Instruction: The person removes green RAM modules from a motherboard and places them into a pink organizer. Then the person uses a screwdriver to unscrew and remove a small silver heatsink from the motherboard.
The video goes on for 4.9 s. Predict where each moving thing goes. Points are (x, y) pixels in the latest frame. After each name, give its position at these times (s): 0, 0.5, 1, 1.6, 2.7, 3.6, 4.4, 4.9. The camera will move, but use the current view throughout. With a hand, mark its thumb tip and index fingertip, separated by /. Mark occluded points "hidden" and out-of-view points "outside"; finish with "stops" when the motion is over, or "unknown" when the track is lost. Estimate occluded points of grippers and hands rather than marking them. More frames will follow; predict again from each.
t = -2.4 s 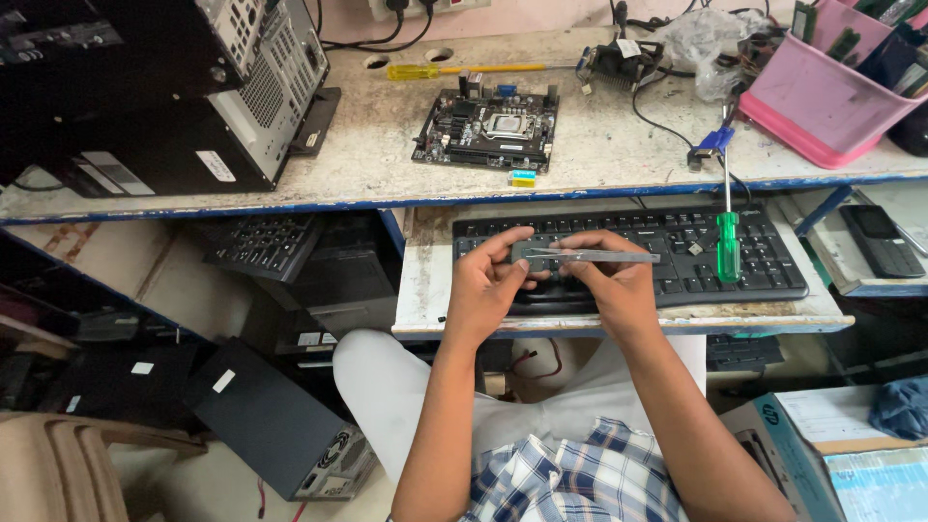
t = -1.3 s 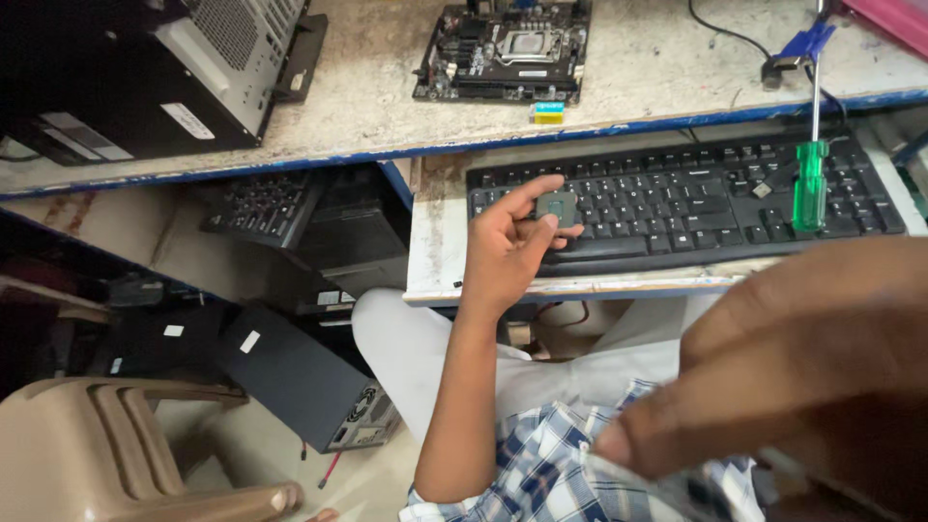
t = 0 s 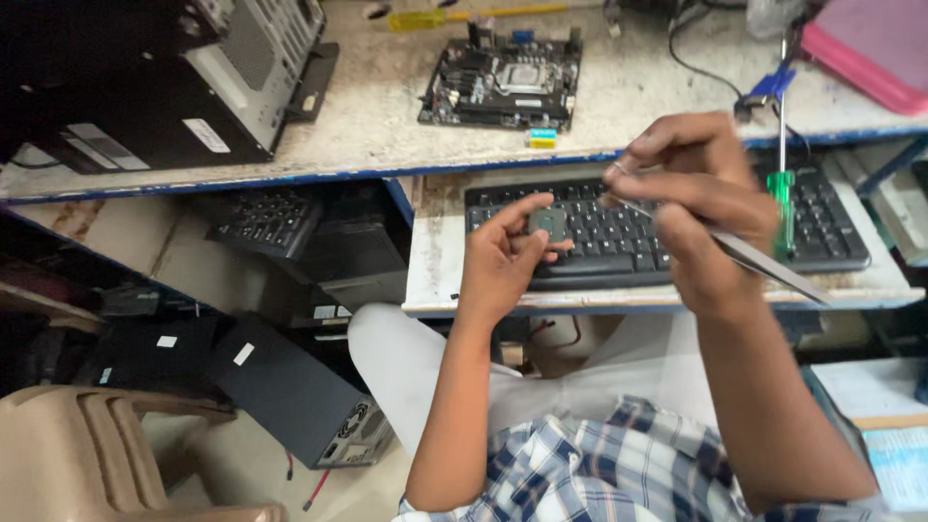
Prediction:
small square CPU chip: (548, 226) (527, 211) (529, 210) (533, 210) stops
metal tweezers: (718, 239) (626, 213) (608, 226) (612, 221) (610, 234) (610, 222) stops
left hand: (543, 234)/(546, 196) (527, 224)/(524, 184) (527, 224)/(524, 180) (530, 223)/(529, 181) stops
right hand: (673, 213)/(619, 185) (580, 210)/(579, 191) (564, 223)/(563, 207) (569, 222)/(573, 208) (568, 236)/(572, 225) (571, 229)/(572, 207) stops

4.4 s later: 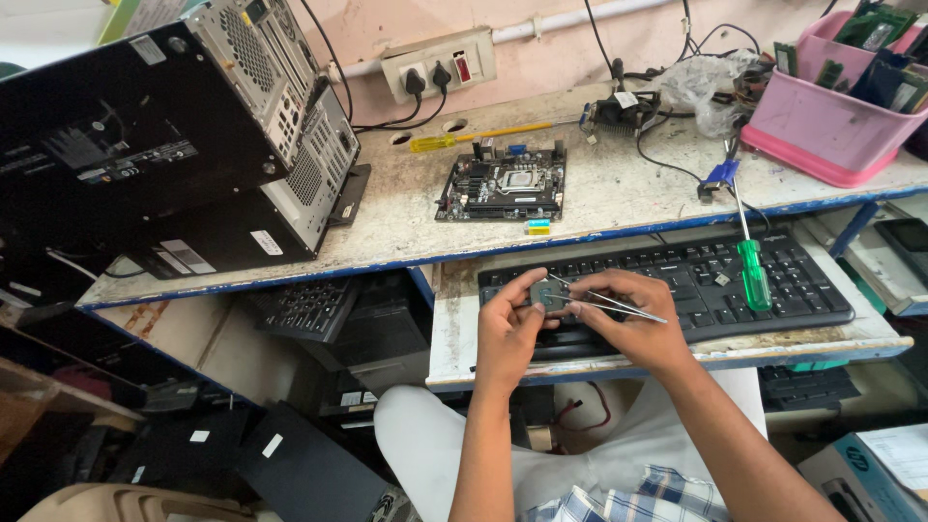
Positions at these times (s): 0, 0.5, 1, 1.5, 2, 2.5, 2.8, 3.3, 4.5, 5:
small square CPU chip: (548, 296) (548, 296) (547, 296) (547, 296) (548, 297) (549, 296) (549, 297) (546, 295) (506, 278) (509, 278)
metal tweezers: (610, 303) (610, 303) (610, 303) (609, 305) (609, 306) (613, 301) (615, 303) (628, 293) (594, 255) (581, 267)
left hand: (542, 305)/(544, 270) (542, 305)/(544, 271) (541, 307)/(545, 271) (539, 310)/(544, 271) (540, 310)/(545, 271) (540, 309)/(546, 272) (540, 310)/(546, 271) (538, 311)/(544, 271) (512, 291)/(497, 258) (513, 293)/(501, 258)
right hand: (577, 309)/(578, 291) (576, 310)/(579, 291) (577, 308)/(577, 288) (576, 311)/(576, 291) (575, 314)/(574, 294) (580, 305)/(580, 286) (581, 306)/(581, 287) (588, 291)/(590, 271) (591, 273)/(602, 280) (586, 285)/(610, 272)

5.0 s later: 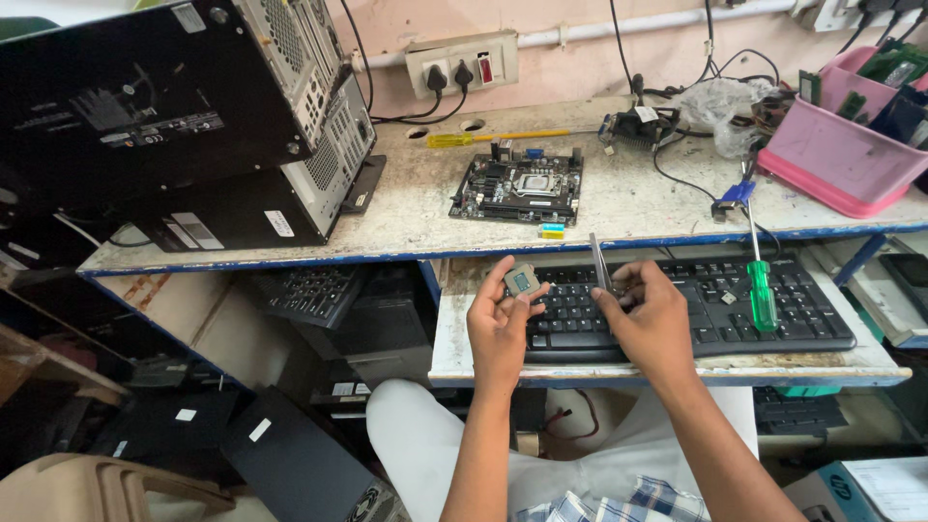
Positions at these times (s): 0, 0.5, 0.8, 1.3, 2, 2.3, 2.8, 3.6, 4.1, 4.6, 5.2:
small square CPU chip: (521, 280) (522, 281) (525, 281) (526, 283) (535, 292) (536, 294) (541, 296) (541, 298) (546, 301) (542, 298) (539, 296)
metal tweezers: (600, 271) (614, 261) (619, 271) (588, 331) (588, 331) (588, 331) (588, 331) (588, 331) (588, 331) hidden hidden
eraser in blue and yellow sleeve: (551, 231) (551, 231) (551, 231) (551, 231) (560, 241) (577, 253) (563, 280) (554, 296) (570, 283) (561, 291) (563, 306)
left hand: (524, 295)/(514, 259) (525, 295)/(515, 260) (527, 296)/(518, 261) (528, 295)/(519, 262) (531, 299)/(533, 268) (531, 299)/(533, 270) (535, 299)/(536, 271) stops
right hand: (596, 292)/(620, 282) (619, 279)/(628, 269) (628, 277)/(640, 262) (609, 284)/(623, 270) (563, 264)/(566, 236) (575, 266)/(585, 242) (569, 292)/(564, 268) (562, 310)/(555, 286) (569, 291)/(574, 267) (562, 304)/(565, 277) (564, 317)/(571, 298)

